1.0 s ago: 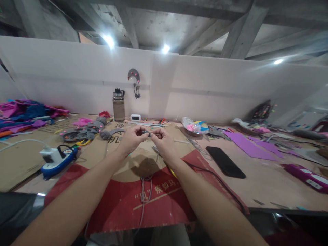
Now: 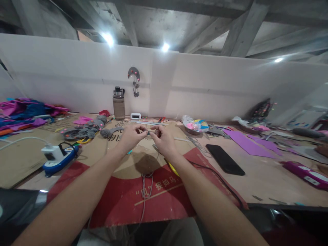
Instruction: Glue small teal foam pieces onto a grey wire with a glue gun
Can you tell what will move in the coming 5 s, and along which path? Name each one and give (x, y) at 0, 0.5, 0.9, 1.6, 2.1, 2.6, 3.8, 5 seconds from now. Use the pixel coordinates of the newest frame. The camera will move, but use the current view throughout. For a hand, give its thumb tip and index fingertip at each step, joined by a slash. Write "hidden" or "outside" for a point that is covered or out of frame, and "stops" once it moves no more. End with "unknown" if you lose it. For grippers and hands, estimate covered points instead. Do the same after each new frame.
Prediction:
small teal foam star: (149, 133) (151, 134) (145, 129) (135, 121) (137, 122) (136, 121) (136, 124) (131, 120)
grey wire: (147, 178) (146, 178) (146, 178) (140, 178) stops
blue hot glue gun: hidden hidden (169, 139) (169, 139) (164, 137) (163, 115) (144, 125) (150, 121)
left hand: (148, 132)/(148, 133) (152, 133)/(152, 133) (146, 126)/(146, 127) (133, 118)/(133, 118) (135, 121)/(135, 119) (134, 120)/(133, 119) (133, 120)/(133, 121) (129, 118)/(129, 117)
right hand: (151, 132)/(150, 130) (153, 132)/(153, 132) (149, 133)/(149, 131) (165, 129)/(167, 133) (167, 141)/(167, 140) (165, 123)/(165, 121) (151, 132)/(150, 125) (155, 128)/(153, 127)

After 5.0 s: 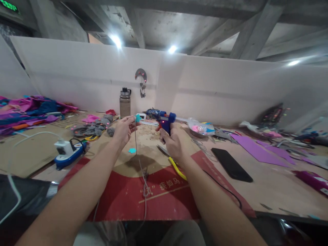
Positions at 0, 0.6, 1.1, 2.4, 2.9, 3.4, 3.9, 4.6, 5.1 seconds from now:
small teal foam star: (137, 119) (158, 137) (143, 121) (141, 116) stops
grey wire: (144, 178) (143, 177) (143, 164) (137, 159) (138, 160) (138, 159) (138, 159) (138, 160) (139, 167)
blue hot glue gun: (163, 119) (172, 114) (168, 116) (165, 117) (159, 121) (158, 122) (158, 122) (158, 121) (168, 116)
left hand: (135, 117)/(135, 117) (158, 135)/(157, 136) (141, 119)/(140, 120) (139, 116)/(139, 116) stops
right hand: (161, 128)/(159, 127) (170, 125)/(169, 122) (166, 127)/(164, 126) (162, 130)/(160, 127) (158, 133)/(157, 129) (158, 132)/(157, 129) (159, 133)/(157, 129) (158, 132)/(156, 128) (167, 124)/(167, 124)

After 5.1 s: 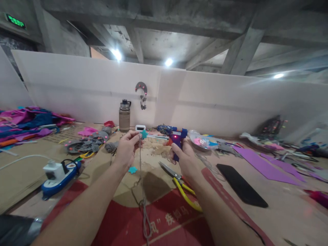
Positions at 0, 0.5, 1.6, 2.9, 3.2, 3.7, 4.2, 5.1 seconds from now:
small teal foam star: (144, 135) (152, 140) (159, 148) (158, 151) (159, 151) (160, 150) (158, 149) (125, 133)
grey wire: (143, 196) (146, 199) (155, 208) (155, 207) (156, 206) (156, 206) (154, 206) (161, 204)
blue hot glue gun: (175, 135) (179, 151) (191, 161) stops
left hand: (143, 134)/(141, 134) (150, 142)/(151, 140) (161, 147)/(159, 147) (158, 147)/(158, 149) (160, 147)/(159, 149) (160, 147)/(159, 149) (157, 146)/(157, 148) (125, 131)/(123, 134)
right hand: (173, 143)/(172, 142) (178, 151)/(183, 152) (163, 146)/(161, 150) (161, 148)/(163, 148) (162, 147)/(162, 149) (161, 148)/(162, 148) (162, 150)/(162, 145) (154, 155)/(153, 157)

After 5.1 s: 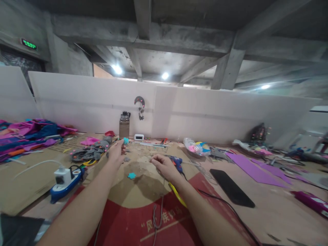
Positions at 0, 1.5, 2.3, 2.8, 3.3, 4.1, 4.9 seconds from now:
small teal foam star: (126, 141) (127, 138) (137, 142) (139, 144) (139, 144) (142, 146) (143, 146)
grey wire: (159, 206) (155, 202) (139, 202) stops
blue hot glue gun: (176, 163) (176, 163) (172, 159) (175, 146) (169, 147) (157, 149) (157, 149)
left hand: (126, 140)/(124, 142) (126, 138)/(124, 140) (135, 140)/(134, 142) (138, 142)/(137, 144) (138, 142)/(138, 144) (141, 143)/(141, 145) (142, 144)/(142, 145)
right hand: (152, 160)/(151, 163) (148, 177)/(147, 177) (174, 164)/(175, 164) (173, 155)/(172, 151) unknown

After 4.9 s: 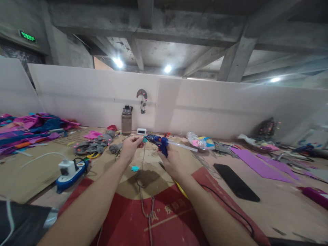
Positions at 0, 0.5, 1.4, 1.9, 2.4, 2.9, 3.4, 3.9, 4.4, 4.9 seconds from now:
small teal foam star: (145, 140) (145, 140) (145, 140) (146, 140) (149, 141) (154, 144) (156, 145) (157, 148) stops
grey wire: (141, 193) (141, 192) (141, 193) (141, 194) (142, 196) (142, 198) (146, 202) (146, 202) (150, 201) (150, 202)
blue hot glue gun: (160, 142) (160, 143) (161, 143) (166, 139) (174, 147) (184, 157) (184, 157) (184, 157) (184, 157) hidden
left hand: (144, 137)/(144, 139) (144, 137)/(144, 138) (144, 137)/(144, 139) (145, 138)/(145, 139) (147, 139)/(147, 141) (153, 143)/(152, 144) (156, 144)/(155, 145) (158, 145)/(157, 147) stops

